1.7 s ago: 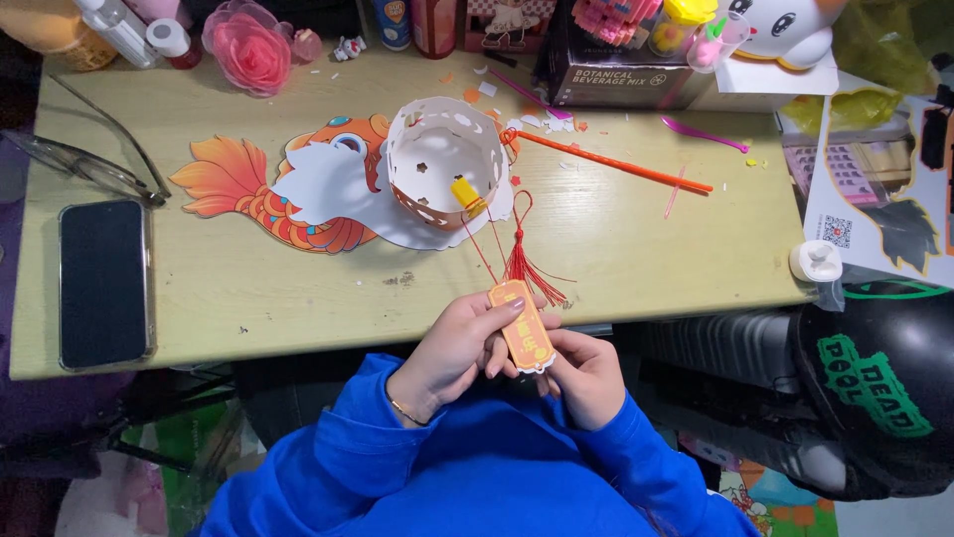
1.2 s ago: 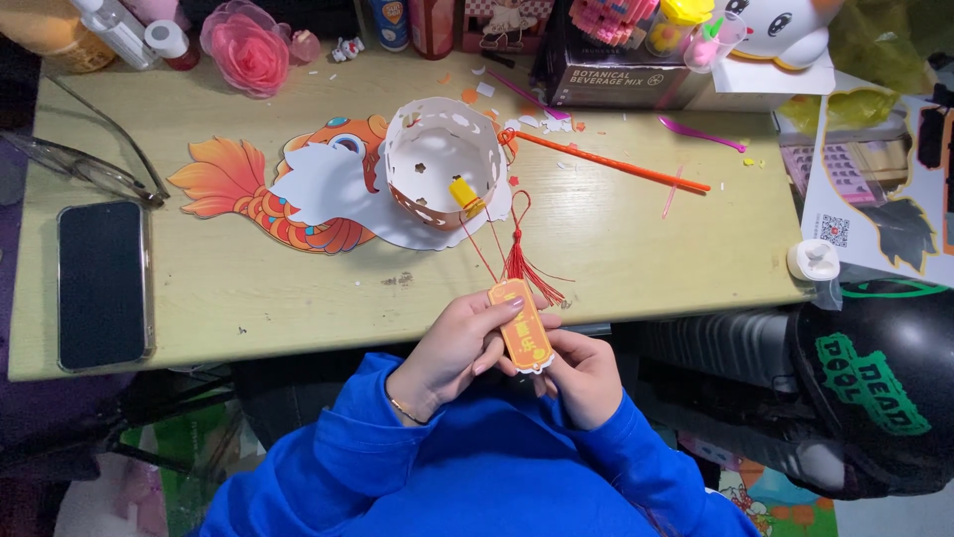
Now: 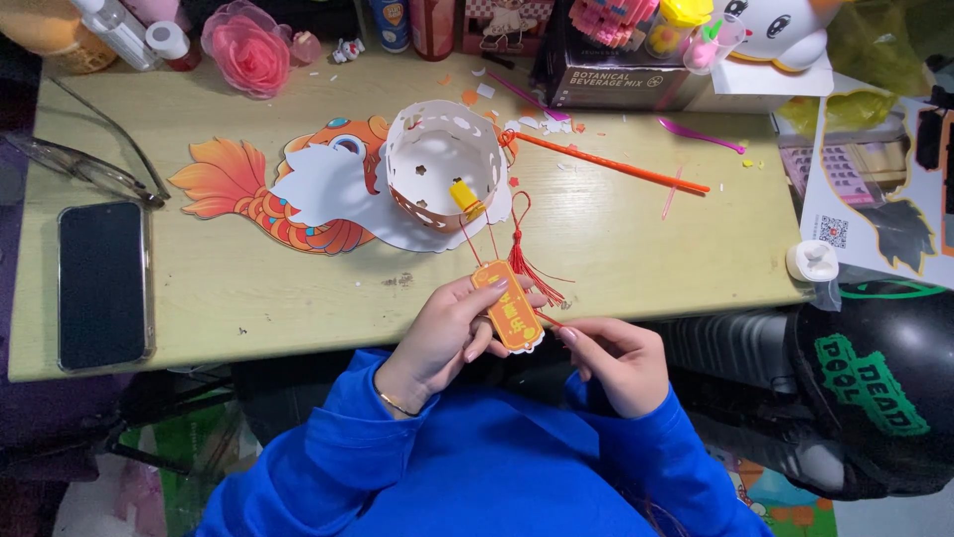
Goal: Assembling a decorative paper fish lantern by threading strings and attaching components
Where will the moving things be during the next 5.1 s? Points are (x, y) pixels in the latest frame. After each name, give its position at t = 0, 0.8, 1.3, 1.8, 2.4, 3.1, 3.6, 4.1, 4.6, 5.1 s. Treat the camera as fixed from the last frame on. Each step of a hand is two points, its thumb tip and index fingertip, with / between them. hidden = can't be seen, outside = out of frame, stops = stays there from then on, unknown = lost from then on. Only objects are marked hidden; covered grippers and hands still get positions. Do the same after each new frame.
orange paper tag with Chinese characters: (508, 307) (482, 278) (469, 293) (478, 301) (436, 295) (489, 300) (507, 292) (509, 294) (494, 270) (507, 268)
thin red string: (495, 251) (560, 264) (563, 227) (569, 228) (573, 242) (573, 255) (553, 244) (500, 235) (492, 230) (492, 230)
left hand: (505, 282)/(528, 285) (486, 250)/(497, 263) (471, 268)/(492, 276) (476, 275)/(500, 282) (436, 266)/(459, 284) (492, 285)/(504, 279) (505, 281)/(515, 268) (505, 282)/(505, 282) (485, 263)/(485, 261) (503, 257)/(500, 244)
right hand: (564, 333)/(559, 325) (645, 272)/(642, 271) (632, 248)/(636, 237) (521, 283)/(534, 282) (620, 248)/(631, 253) (616, 271)/(588, 270) (524, 309)/(528, 327) (527, 309)/(532, 327) (600, 240)/(602, 232) (511, 303)/(539, 269)

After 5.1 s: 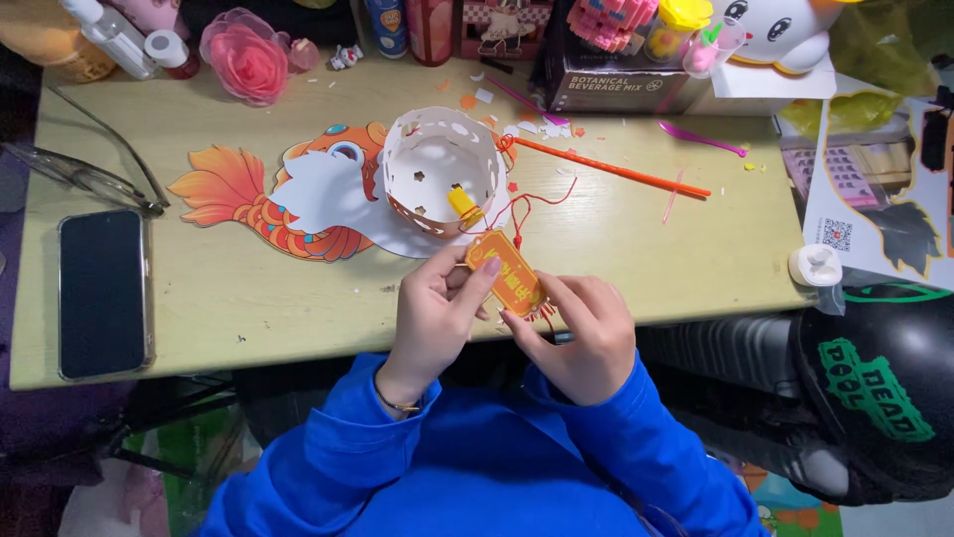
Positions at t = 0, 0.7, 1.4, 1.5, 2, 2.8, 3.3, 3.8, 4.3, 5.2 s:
orange paper tag with Chinese characters: (504, 274) (507, 248) (414, 75) (414, 71) (430, 54) (429, 47) (428, 59) (422, 55) (428, 58) (431, 50)
red tassel: (519, 243) (519, 243) (519, 243) (519, 243) (519, 243) (519, 243) (519, 243) (519, 243) (517, 264) (488, 9)
left hand: (499, 264)/(497, 250) (494, 258)/(492, 192) (387, 74)/outside (388, 68)/outside (420, 59)/outside (418, 49)/outside (415, 56)/outside (410, 54)/outside (415, 56)/outside (416, 52)/(448, 32)
right hand: (508, 309)/(535, 276) (507, 289)/(528, 248) (559, 161)/(549, 164) (543, 167)/(537, 162) (507, 146)/(509, 146) (565, 109)/(563, 112) (636, 81)/(626, 85) (641, 75)/(627, 87) (516, 220)/(538, 209) (513, 92)/(517, 78)

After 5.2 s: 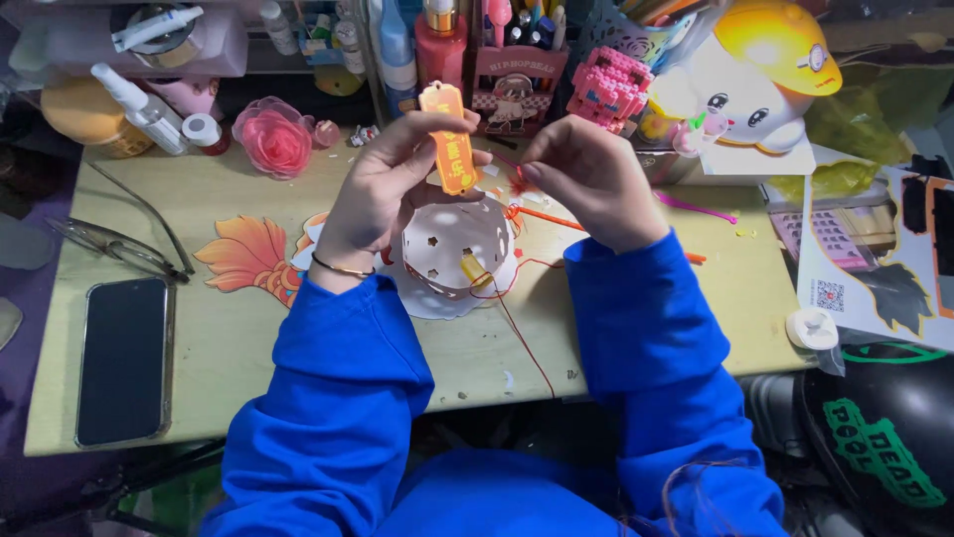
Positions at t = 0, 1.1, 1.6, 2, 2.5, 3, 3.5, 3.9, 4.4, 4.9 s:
orange paper tag with Chinese characters: (449, 140) (463, 137) (450, 132) (471, 142) (468, 156) (430, 125) (438, 126) (447, 153) (458, 209) (458, 216)
red tassel: (520, 182) (515, 193) (517, 193) (518, 229) (513, 237) (513, 233) (513, 223) (518, 176) hidden hidden
left hand: (435, 142)/(463, 125) (484, 169)/(486, 171) (464, 151)/(489, 144) (479, 157)/(482, 129) (452, 163)/(461, 95) (403, 126)/(400, 70) (414, 125)/(408, 81) (448, 133)/(452, 95) (476, 156)/(480, 171) (479, 153)/(486, 172)
right hand: (520, 171)/(523, 159) (497, 185)/(509, 156) (530, 147)/(528, 120) (493, 176)/(486, 188) (491, 201)/(493, 215) (498, 187)/(496, 161) (490, 181)/(476, 172) (509, 157)/(505, 148) (492, 169)/(489, 166) (495, 166)/(494, 161)

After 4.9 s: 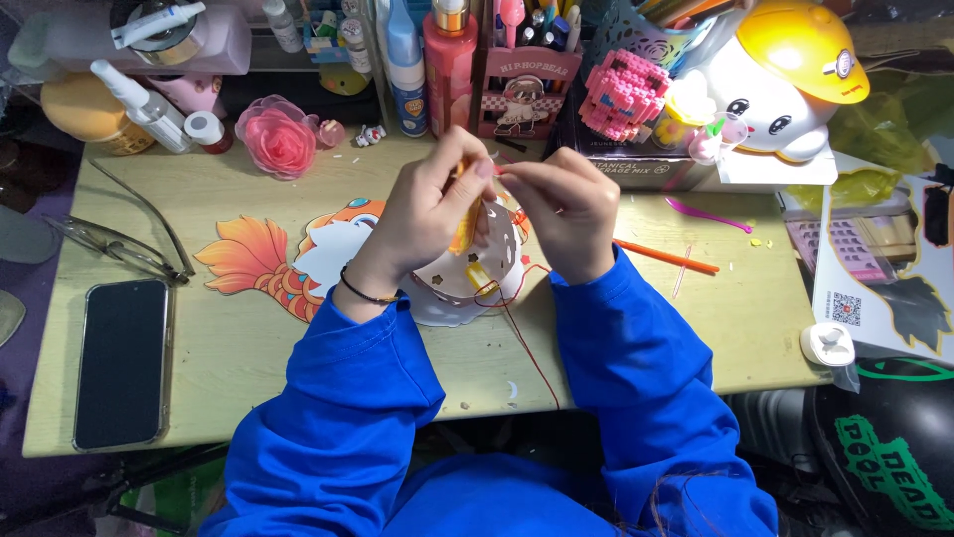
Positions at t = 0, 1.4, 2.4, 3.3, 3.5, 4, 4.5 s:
orange paper tag with Chinese characters: (465, 224) (442, 150) (460, 158) (471, 154) (478, 157) (487, 178) (495, 173)
red tassel: hidden (526, 217) (527, 226) (537, 219) (542, 214) (555, 200) (544, 222)
left hand: (489, 159)/(496, 179) (456, 152)/(452, 147) (470, 156)/(470, 150) (465, 133)/(417, 103) (494, 172)/(485, 172) (521, 201)/(505, 151) (510, 192)/(513, 137)
right hand: (505, 172)/(504, 167) (506, 184)/(507, 186) (513, 181)/(508, 185) (527, 168)/(521, 178) (521, 168)/(522, 181) (522, 167)/(517, 172) (521, 168)/(515, 174)

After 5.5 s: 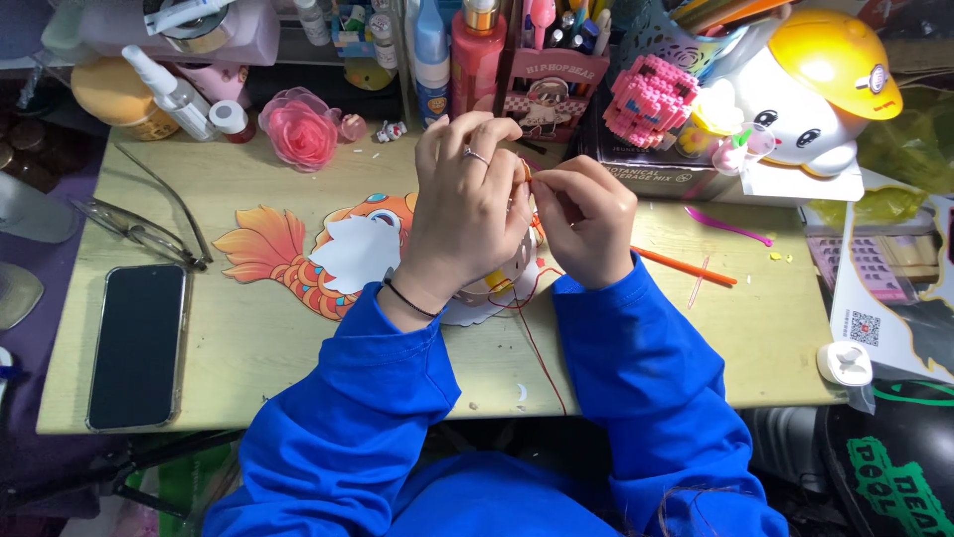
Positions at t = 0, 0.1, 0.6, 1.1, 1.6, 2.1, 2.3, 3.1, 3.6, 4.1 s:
orange paper tag with Chinese characters: (517, 176) (519, 176) (515, 186) (512, 196) (511, 190) (512, 189) (509, 190) (515, 188) (520, 188) (525, 198)
right hand: (537, 179)/(533, 181) (538, 180)/(531, 182) (538, 180)/(531, 182) (540, 179)/(535, 181) (542, 177)/(536, 181) (543, 175)/(536, 175) (538, 181)/(532, 171) (538, 182)/(549, 156) stops

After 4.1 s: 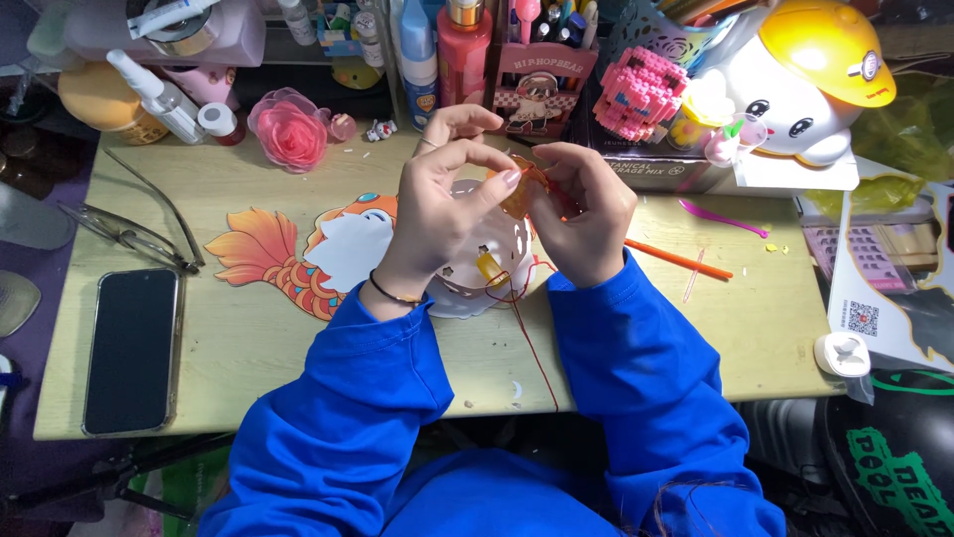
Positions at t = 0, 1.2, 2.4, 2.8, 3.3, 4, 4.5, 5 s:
red tassel: (559, 194) (554, 192) (569, 231) (567, 230) (573, 228) stops
left hand: (516, 176)/(512, 173) (490, 151)/(476, 130) (485, 165)/(485, 139) (490, 159)/(480, 136) (506, 187)/(482, 132) (487, 171)/(491, 130) (498, 177)/(492, 130) (488, 170)/(486, 130)
right hand: (533, 178)/(538, 151) (514, 184)/(532, 173) (537, 181)/(538, 190) (531, 187)/(533, 191) (545, 175)/(544, 184) (543, 182)/(544, 187) (548, 184)/(545, 188) (546, 180)/(533, 202)

